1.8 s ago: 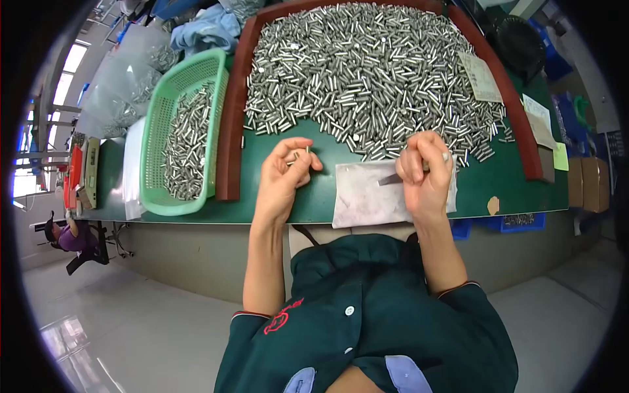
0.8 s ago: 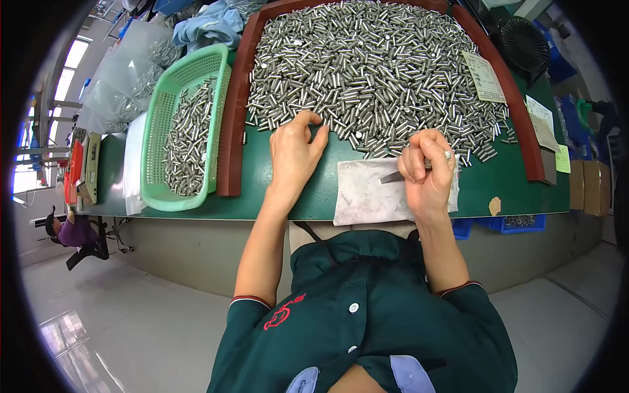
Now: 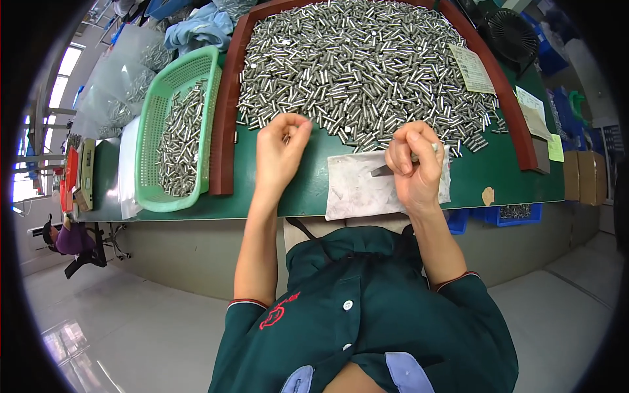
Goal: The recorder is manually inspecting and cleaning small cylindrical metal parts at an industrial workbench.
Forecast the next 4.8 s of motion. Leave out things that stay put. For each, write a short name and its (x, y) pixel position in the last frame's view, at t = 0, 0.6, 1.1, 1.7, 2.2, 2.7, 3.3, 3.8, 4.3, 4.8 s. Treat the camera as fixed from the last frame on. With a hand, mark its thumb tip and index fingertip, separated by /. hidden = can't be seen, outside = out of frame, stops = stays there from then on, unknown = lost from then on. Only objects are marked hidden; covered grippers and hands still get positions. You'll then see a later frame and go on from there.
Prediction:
small knife with taped handle: (386, 170) (382, 180) (379, 171) hidden hidden (387, 182) (395, 188) (384, 189) (390, 195) (384, 189)
small metal cylinder: (311, 120) (313, 153) (311, 156) (287, 158) (301, 158) (283, 160) hidden hidden hidden hidden
left hand: (302, 125)/(302, 128) (306, 155)/(305, 154) (301, 155)/(314, 150) (297, 158)/(297, 152) (301, 159)/(303, 153) (274, 153)/(286, 149) (166, 140)/(158, 133) (257, 155)/(249, 144) (326, 140)/(322, 133) (320, 138)/(319, 133)
right hand: (408, 134)/(398, 141) (410, 164)/(402, 169) (410, 148)/(401, 154) (375, 199)/(376, 193) (393, 207)/(397, 211) (430, 183)/(412, 203) (428, 190)/(417, 208) (418, 190)/(408, 207) (426, 190)/(414, 211) (378, 208)/(382, 215)

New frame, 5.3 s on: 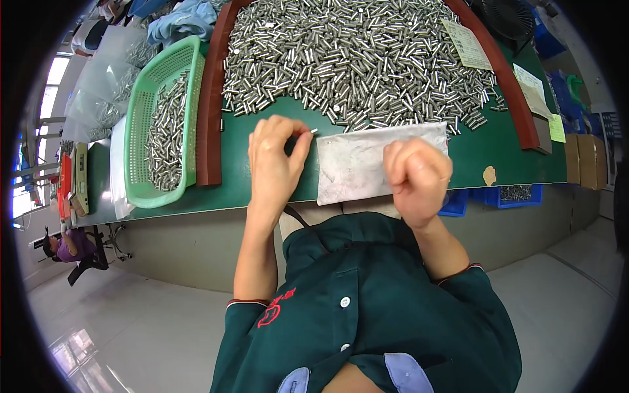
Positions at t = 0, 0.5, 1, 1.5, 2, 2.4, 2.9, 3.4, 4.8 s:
small knife with taped handle: (371, 161) (363, 155) (360, 157) (384, 147) (383, 148) (382, 148) (382, 149) (381, 151) (368, 167)
small metal cylinder: (313, 132) (333, 161) (333, 159) (310, 142) (292, 134) hidden hidden hidden hidden
left hand: (305, 138)/(302, 136) (325, 168)/(320, 163) (324, 165)/(321, 160) (302, 147)/(303, 138) (283, 134)/(294, 125) (296, 111)/(292, 108) (298, 122)/(295, 113) (295, 127)/(291, 127) (290, 141)/(286, 139)
right hand: (404, 161)/(398, 182) (413, 116)/(404, 150) (404, 113)/(398, 147) (436, 102)/(433, 131) unknown

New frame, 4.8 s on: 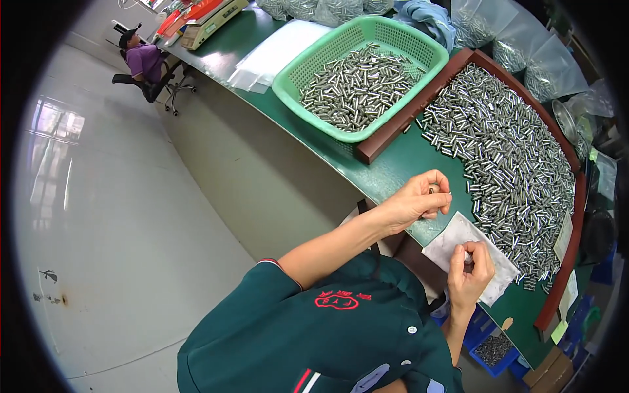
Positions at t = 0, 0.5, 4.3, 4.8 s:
small knife with taped handle: (468, 258) (457, 250) (467, 256) (467, 256)
small metal cylinder: hidden hidden (425, 181) (437, 189)
left hand: (448, 198)/(445, 193) (443, 196)/(440, 190) (424, 184)/(421, 179) (434, 194)/(432, 188)
right hand: (459, 248)/(462, 255) (442, 247)/(455, 245) unknown

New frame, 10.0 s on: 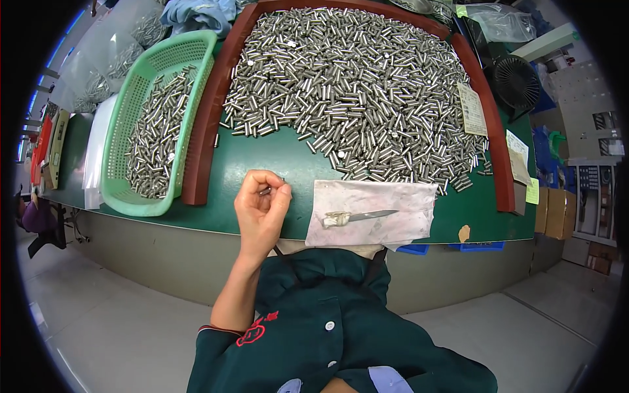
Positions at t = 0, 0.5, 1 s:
right hand: (380, 307)/(375, 310) (382, 310)/(379, 313) (401, 296)/(395, 300)

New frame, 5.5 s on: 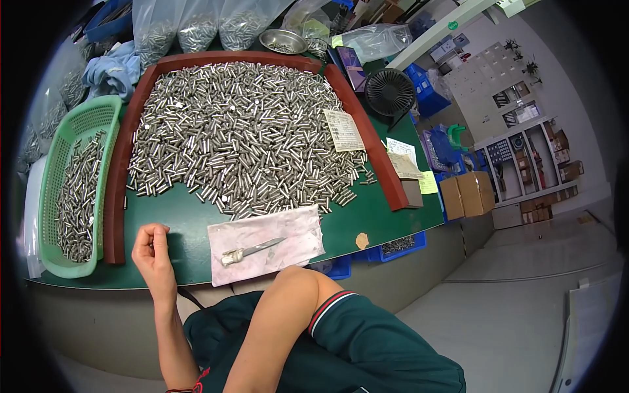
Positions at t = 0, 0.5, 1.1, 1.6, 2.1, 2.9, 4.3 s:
small knife with taped handle: (252, 251) (252, 251) (252, 251) (252, 251) (249, 248) (302, 232) (242, 239)
small metal cylinder: hidden hidden hidden (172, 228) (173, 226) (193, 208) (225, 245)

